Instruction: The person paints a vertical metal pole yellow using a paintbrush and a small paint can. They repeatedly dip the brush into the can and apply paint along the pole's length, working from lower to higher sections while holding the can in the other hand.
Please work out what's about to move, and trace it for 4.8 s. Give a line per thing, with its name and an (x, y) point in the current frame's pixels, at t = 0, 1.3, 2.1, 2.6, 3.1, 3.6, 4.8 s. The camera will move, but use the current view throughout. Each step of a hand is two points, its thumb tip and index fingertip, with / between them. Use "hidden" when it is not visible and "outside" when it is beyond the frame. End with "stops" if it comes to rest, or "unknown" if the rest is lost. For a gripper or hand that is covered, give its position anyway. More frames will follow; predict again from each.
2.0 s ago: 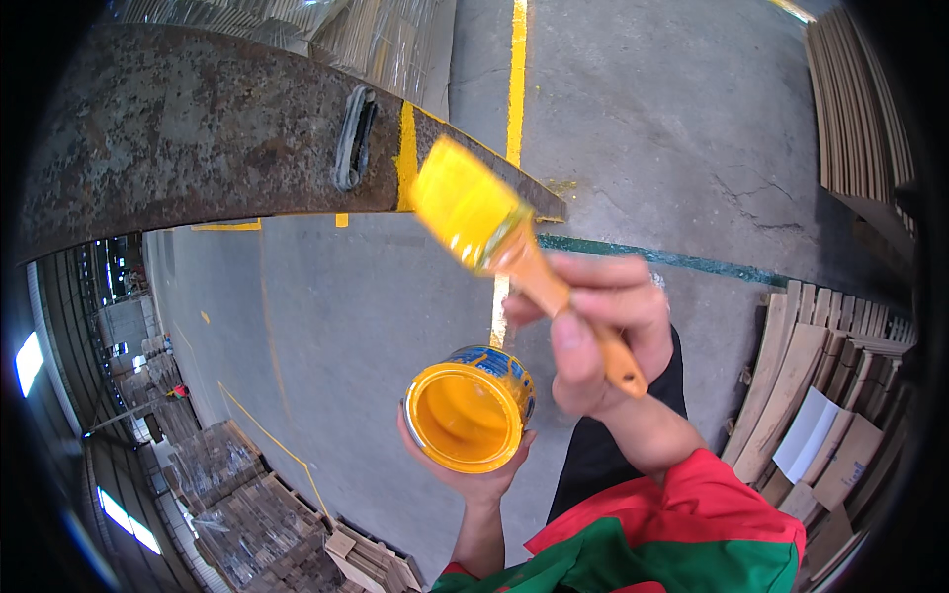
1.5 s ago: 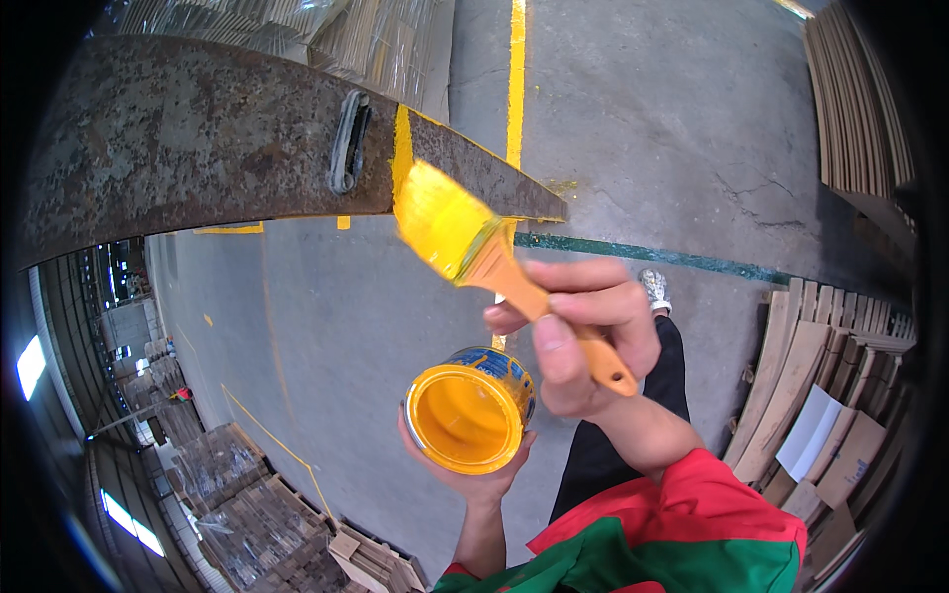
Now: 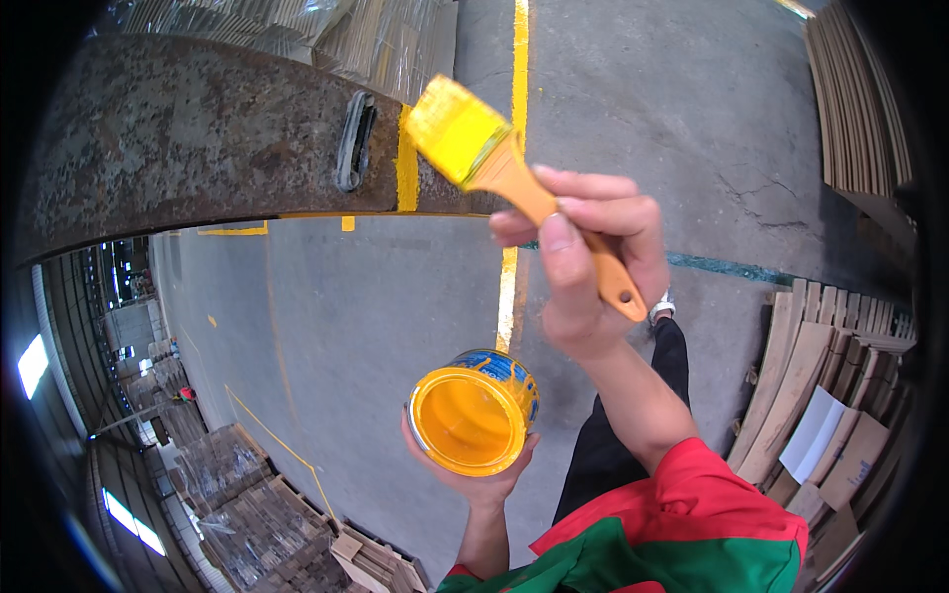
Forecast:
wooden-handled paintbrush: (504, 173) (490, 203) (485, 235) (485, 269) (487, 288) (501, 286) (481, 161)
right hand: (548, 219)/(565, 200) (538, 245)/(548, 221) (524, 278)/(534, 264) (531, 317)/(542, 296) (526, 335)/(542, 322) (540, 339)/(560, 315) (512, 212)/(531, 201)

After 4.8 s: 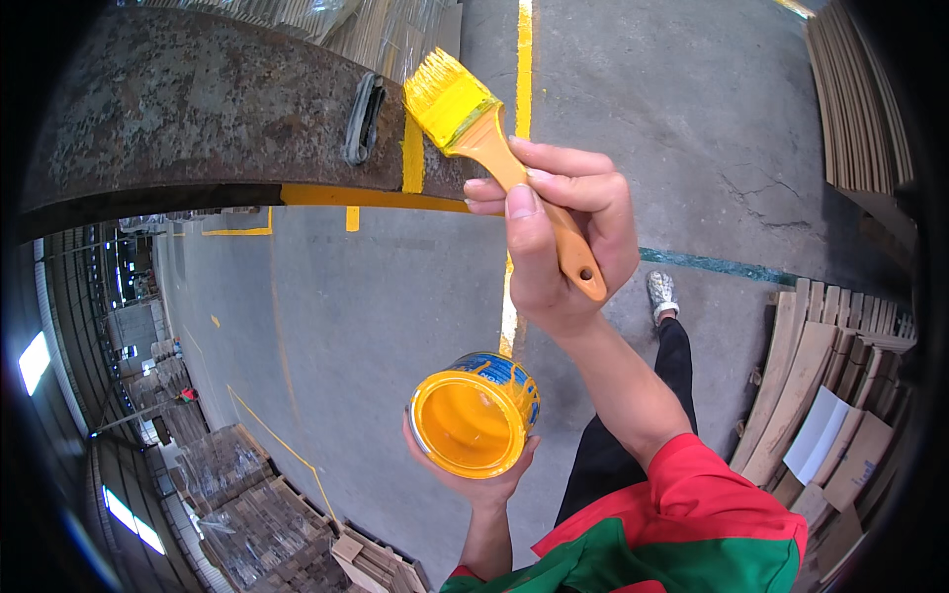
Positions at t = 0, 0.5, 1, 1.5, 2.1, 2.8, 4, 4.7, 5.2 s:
wooden-handled paintbrush: (486, 144) (480, 181) (490, 267) (483, 210) (479, 242) (479, 294) (479, 203) (475, 190) (753, 133)
small can of yellow paint: (472, 417) (471, 416) (472, 416) (473, 418) (473, 419) (465, 420) (469, 417) (471, 423) (574, 387)
left hand: (538, 439)/(403, 410) (538, 438)/(402, 410) (539, 440)/(403, 412) (539, 442)/(403, 413) (539, 445)/(403, 414) (530, 441)/(397, 412) (534, 441)/(398, 411) (538, 445)/(398, 418) (649, 414)/(482, 380)
right hand: (517, 194)/(536, 183) (504, 231)/(526, 223) (526, 317)/(545, 304) (509, 259)/(527, 249) (512, 298)/(529, 278) (511, 346)/(526, 330) (512, 256)/(526, 240) (514, 240)/(526, 224) (810, 154)/(803, 150)

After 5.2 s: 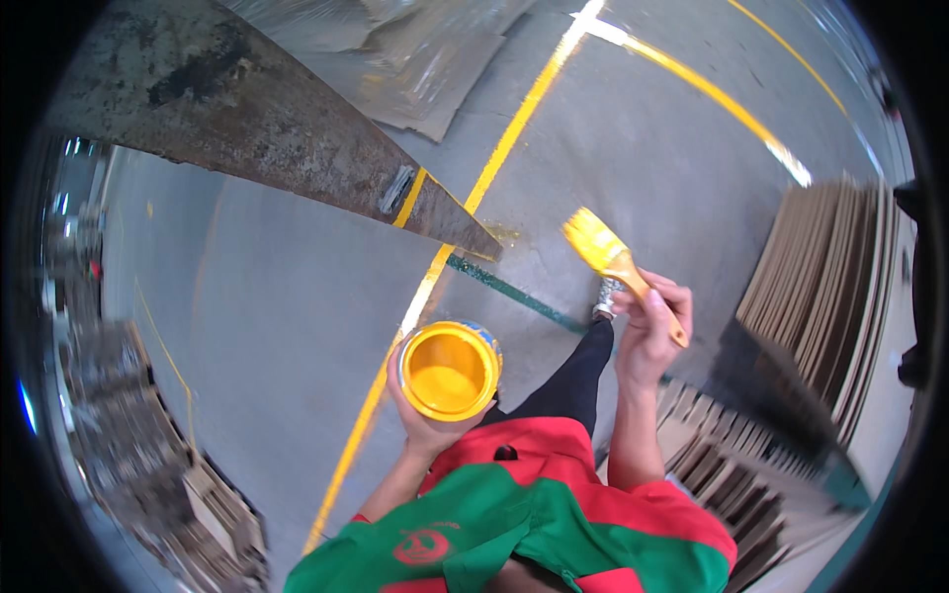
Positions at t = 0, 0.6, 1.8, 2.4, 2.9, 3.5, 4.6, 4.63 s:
wooden-handled paintbrush: (621, 268) (728, 137) (559, 105) (482, 151) (483, 158) (486, 159) (620, 304) (614, 314)
small can of yellow paint: (449, 369) (649, 178) (588, 259) hidden hidden hidden (577, 321) (578, 324)
left hand: (491, 405)/(397, 344) (697, 204)/(600, 172) (643, 258)/(535, 274) unknown
right hand: (655, 294)/(653, 290) (752, 132)/(745, 131) (590, 86)/(590, 83) (511, 146)/(520, 130) (514, 147)/(519, 129) (521, 146)/(526, 130) (638, 308)/(639, 284) (631, 318)/(630, 296)

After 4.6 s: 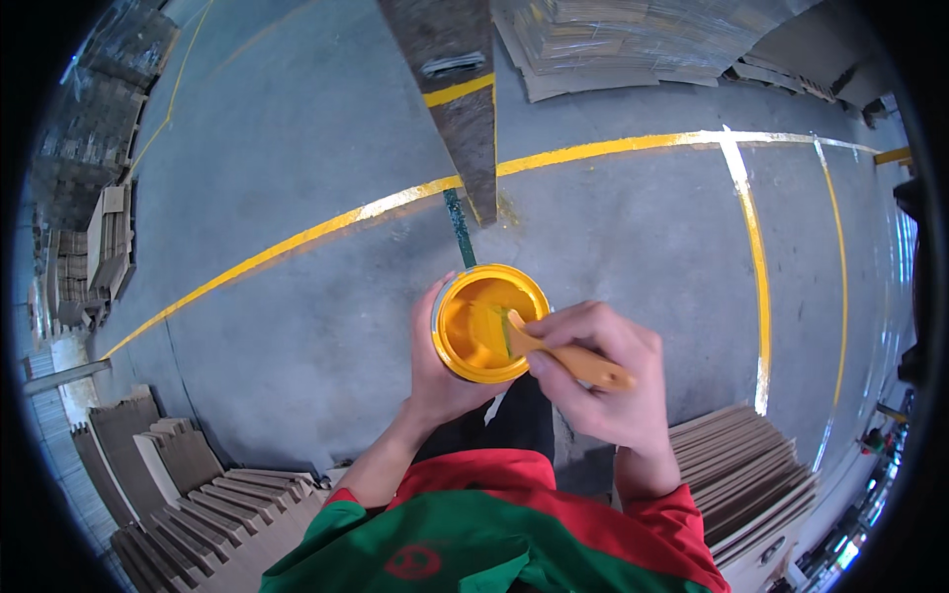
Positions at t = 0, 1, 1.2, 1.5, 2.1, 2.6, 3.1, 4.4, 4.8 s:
wooden-handled paintbrush: (528, 342) (520, 280) (534, 247) (527, 255) (516, 271) (498, 167) (561, 203) (488, 172) (495, 150)
small can of yellow paint: (491, 325) (490, 281) (507, 260) (507, 256) (489, 239) (480, 230) (482, 266) (453, 300) (451, 300)
left hand: (522, 369)/(447, 282) (514, 319)/(452, 242) (524, 289)/(479, 232) (521, 280)/(487, 235) (502, 265)/(469, 214) (496, 258)/(460, 207) (496, 292)/(464, 244) (473, 319)/(433, 286) (470, 319)/(431, 286)
right hand: (539, 361)/(557, 342) (551, 274)/(558, 264) (548, 238)/(554, 233) (539, 259)/(540, 254) (525, 279)/(527, 270) (512, 175)/(508, 166) (524, 187)/(518, 183) (497, 173)/(488, 170) (511, 159)/(502, 152)

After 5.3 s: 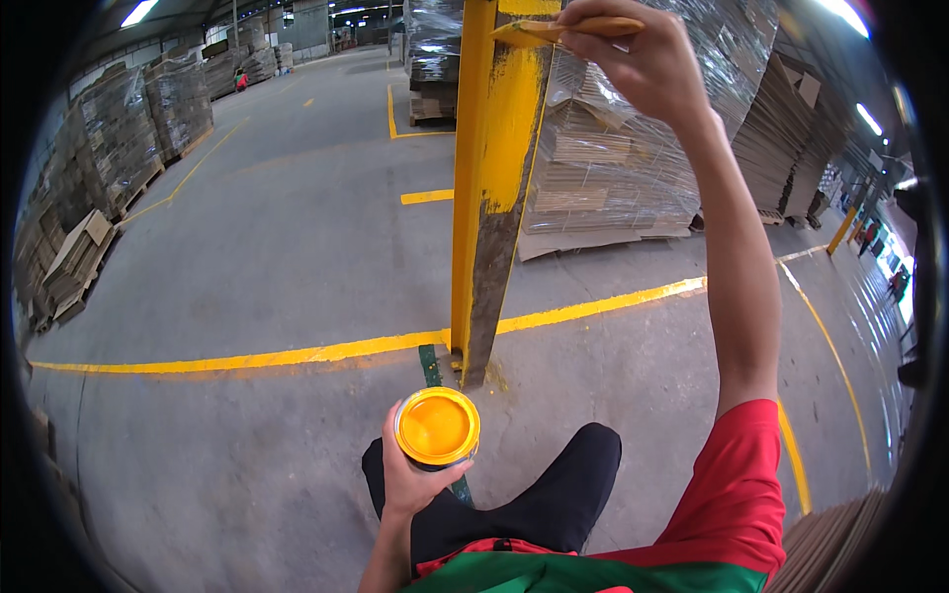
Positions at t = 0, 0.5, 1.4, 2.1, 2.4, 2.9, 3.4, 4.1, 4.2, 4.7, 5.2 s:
wooden-handled paintbrush: (555, 28) (510, 240) (497, 316) (536, 198) (508, 311) (597, 157) (534, 256) (524, 295) (517, 287) (554, 72) (544, 98)
small can of yellow paint: (437, 430) (443, 440) (447, 446) (448, 446) (448, 448) (455, 447) (464, 450) stops
left hand: (466, 465)/(406, 403) (473, 476)/(409, 417) (478, 481)/(412, 422) (481, 480)/(415, 424) (481, 481)/(414, 425) (487, 482)/(420, 424) (496, 487)/(429, 426) stops
right hand: (564, 46)/(555, 31) (518, 241)/(505, 236) (515, 332)/(504, 324) (547, 223)/(537, 220) (527, 318)/(514, 313) (584, 164)/(579, 159) (545, 266)/(527, 261) (536, 301)/(525, 297) (534, 292)/(521, 288) (558, 104)/(554, 93) (555, 124)/(544, 112)

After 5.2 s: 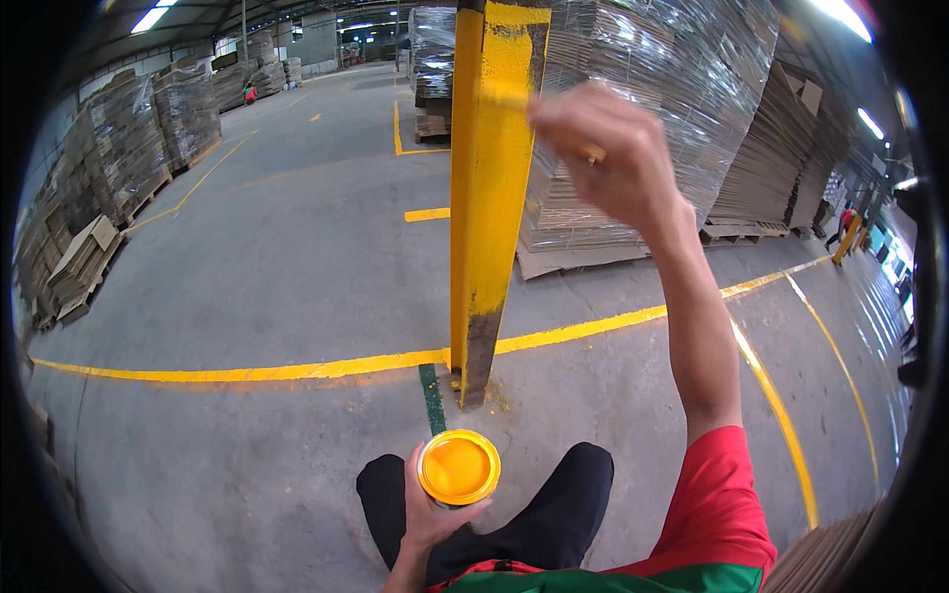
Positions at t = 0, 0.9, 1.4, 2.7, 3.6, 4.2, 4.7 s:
wooden-handled paintbrush: (534, 111) (566, 44) (562, 72) (595, 51) (496, 73) (555, 54) (577, 62)
right hand: (546, 139)/(534, 126) (573, 84)/(560, 76) (572, 94)/(566, 87) (618, 60)/(621, 49) (506, 80)/(510, 68) (574, 57)/(577, 52) (583, 59)/(584, 54)

